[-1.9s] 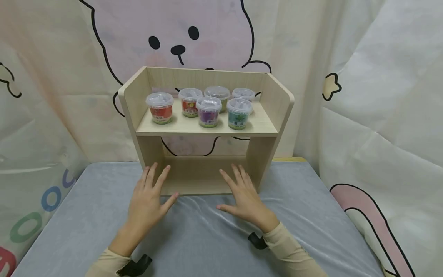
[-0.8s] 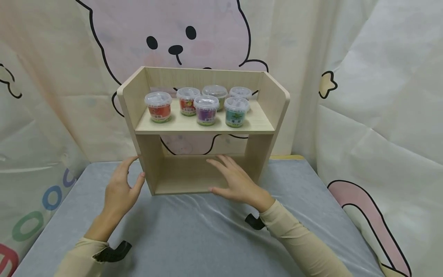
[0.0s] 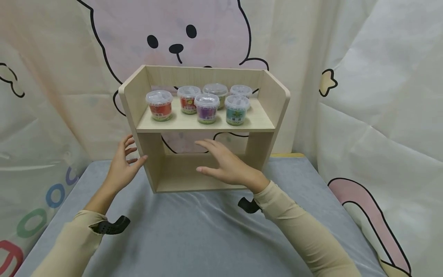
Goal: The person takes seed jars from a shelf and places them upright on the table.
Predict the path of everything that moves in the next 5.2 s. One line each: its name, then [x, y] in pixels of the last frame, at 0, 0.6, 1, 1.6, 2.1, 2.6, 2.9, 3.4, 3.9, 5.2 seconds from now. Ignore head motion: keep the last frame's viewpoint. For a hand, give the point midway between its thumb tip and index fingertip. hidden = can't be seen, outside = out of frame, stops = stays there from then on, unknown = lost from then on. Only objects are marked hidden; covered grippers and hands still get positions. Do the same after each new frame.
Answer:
red-labeled seed jar: [160, 105] [160, 105] [160, 105] [159, 105] [159, 107] [159, 108] [160, 117] [168, 138] [167, 168] [156, 202]
right hand: [198, 156] [184, 125] [173, 105] [163, 95] [164, 98] [164, 99] [167, 108] [177, 133] [173, 163] [161, 200]

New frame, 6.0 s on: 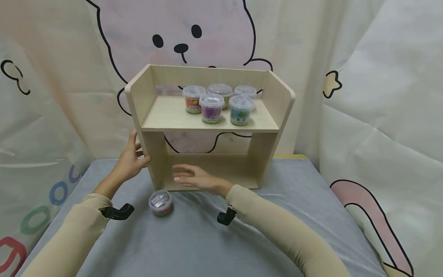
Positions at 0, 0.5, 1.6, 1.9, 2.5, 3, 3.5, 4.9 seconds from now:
purple-labeled seed jar: [212, 108] [212, 108] [211, 108] [208, 109] [207, 111] [203, 116] [193, 137] [183, 195]
right hand: [176, 173] [192, 144] [221, 100] [218, 98] [211, 103] [206, 109] [199, 132] [186, 195]

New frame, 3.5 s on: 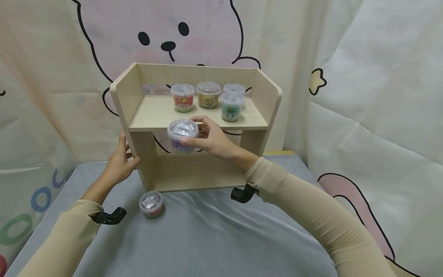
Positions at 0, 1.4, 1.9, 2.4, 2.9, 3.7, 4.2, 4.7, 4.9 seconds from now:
purple-labeled seed jar: [183, 135] [174, 195] [175, 199] stops
right hand: [188, 131] [177, 194] [178, 200] [177, 200] [181, 196] [200, 170] [218, 153] [233, 139] [240, 132]

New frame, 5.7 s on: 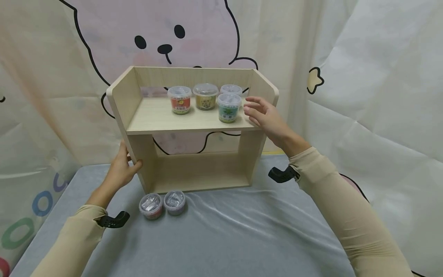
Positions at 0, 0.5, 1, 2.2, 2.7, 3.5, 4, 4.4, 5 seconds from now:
teal-labeled seed jar: [228, 108] [228, 108] [229, 108] [227, 112] [221, 124] [210, 150] [205, 159] [204, 169] [203, 178]
right hand: [248, 103] [241, 98] [237, 100] [234, 104] [228, 116] [217, 145] [211, 156] [210, 166] [209, 177]

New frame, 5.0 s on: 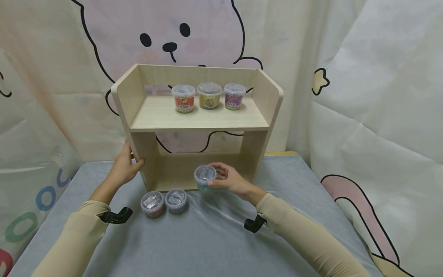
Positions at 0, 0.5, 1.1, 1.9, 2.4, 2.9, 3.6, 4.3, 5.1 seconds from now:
teal-labeled seed jar: [205, 177] [202, 188] [200, 198] stops
right hand: [211, 176] [207, 186] [205, 196] [204, 197] [207, 193] [207, 176] [206, 157] [204, 122] [197, 97]

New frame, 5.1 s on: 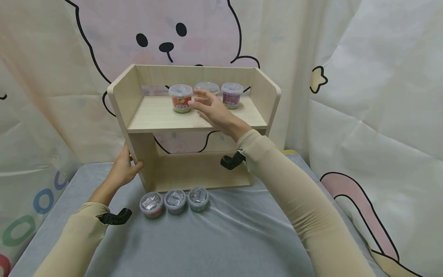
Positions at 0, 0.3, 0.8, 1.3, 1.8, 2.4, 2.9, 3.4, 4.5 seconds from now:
orange-red labeled seed jar: [181, 99] [181, 98] [180, 99] [180, 101] [183, 106] [195, 106] [202, 124] [211, 141] [222, 175]
right hand: [194, 96] [190, 91] [187, 88] [186, 92] [188, 95] [202, 97] [210, 116] [218, 135] [228, 174]

